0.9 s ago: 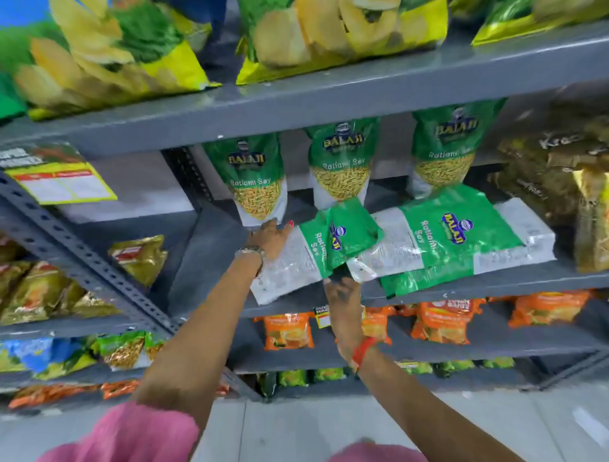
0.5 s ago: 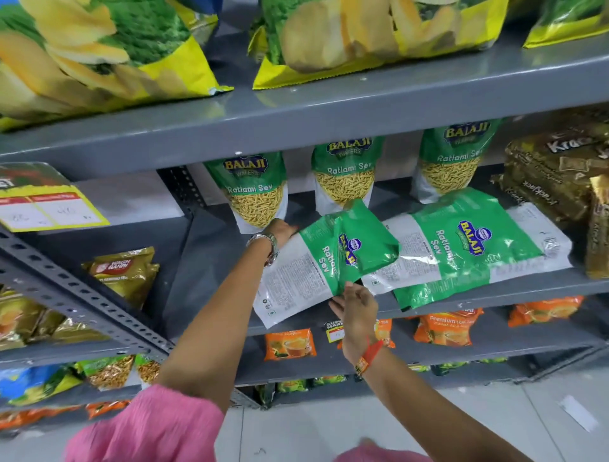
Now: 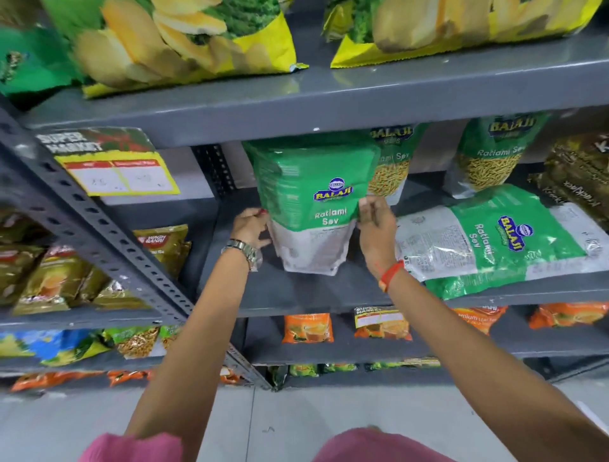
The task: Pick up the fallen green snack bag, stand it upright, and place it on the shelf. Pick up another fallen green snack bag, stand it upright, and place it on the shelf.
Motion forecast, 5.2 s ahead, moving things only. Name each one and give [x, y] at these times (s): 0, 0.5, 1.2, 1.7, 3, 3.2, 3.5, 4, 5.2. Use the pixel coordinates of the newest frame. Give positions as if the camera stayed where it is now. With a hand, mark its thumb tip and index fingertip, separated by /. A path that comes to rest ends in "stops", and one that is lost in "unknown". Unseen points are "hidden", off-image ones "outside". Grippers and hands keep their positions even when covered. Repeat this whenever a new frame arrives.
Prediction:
green Balaji Ratlami Sev bag: [312, 202] [309, 205] [279, 205] [283, 208] [267, 236] stops
green Balaji Ratlami Sev bag: [485, 235] [485, 235] [485, 235] [485, 235] [478, 239] [473, 239] [433, 209] [398, 193] [389, 194]
left hand: [268, 216]/[269, 213] [328, 242]/[297, 220] [253, 248]/[255, 225] [255, 233]/[255, 226] [441, 203]/[426, 201] [444, 195]/[423, 210] [389, 188]/[381, 199] [359, 204]/[340, 206] [353, 215]/[350, 216]
right hand: [363, 204]/[357, 206] [349, 227]/[356, 201] [326, 202]/[331, 189] [320, 211]/[314, 205] [484, 257]/[488, 266] [489, 256]/[488, 264] [469, 220]/[472, 224] [443, 183]/[434, 186] [425, 189]/[413, 186]

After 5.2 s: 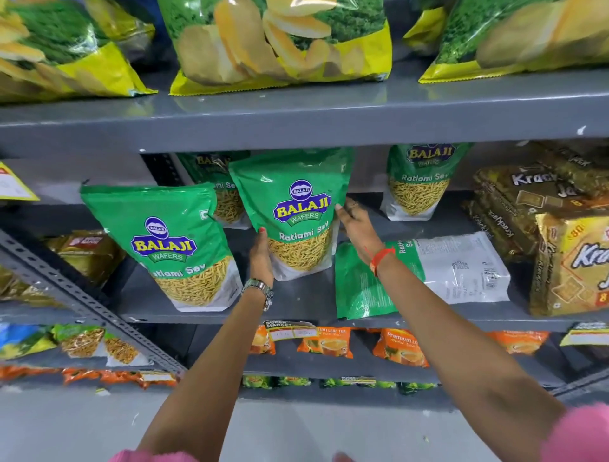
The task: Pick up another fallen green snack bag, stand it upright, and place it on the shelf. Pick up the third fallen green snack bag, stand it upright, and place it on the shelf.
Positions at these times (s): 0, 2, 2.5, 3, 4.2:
green Balaji Ratlami Sev bag: [297, 211] [289, 245] stops
green Balaji Ratlami Sev bag: [422, 273] [433, 241] [416, 210] [427, 219] [397, 213]
left hand: [265, 230]/[270, 230] [390, 268]/[396, 267] [372, 195]/[368, 191] [487, 256]/[423, 220] [376, 217]/[369, 211]

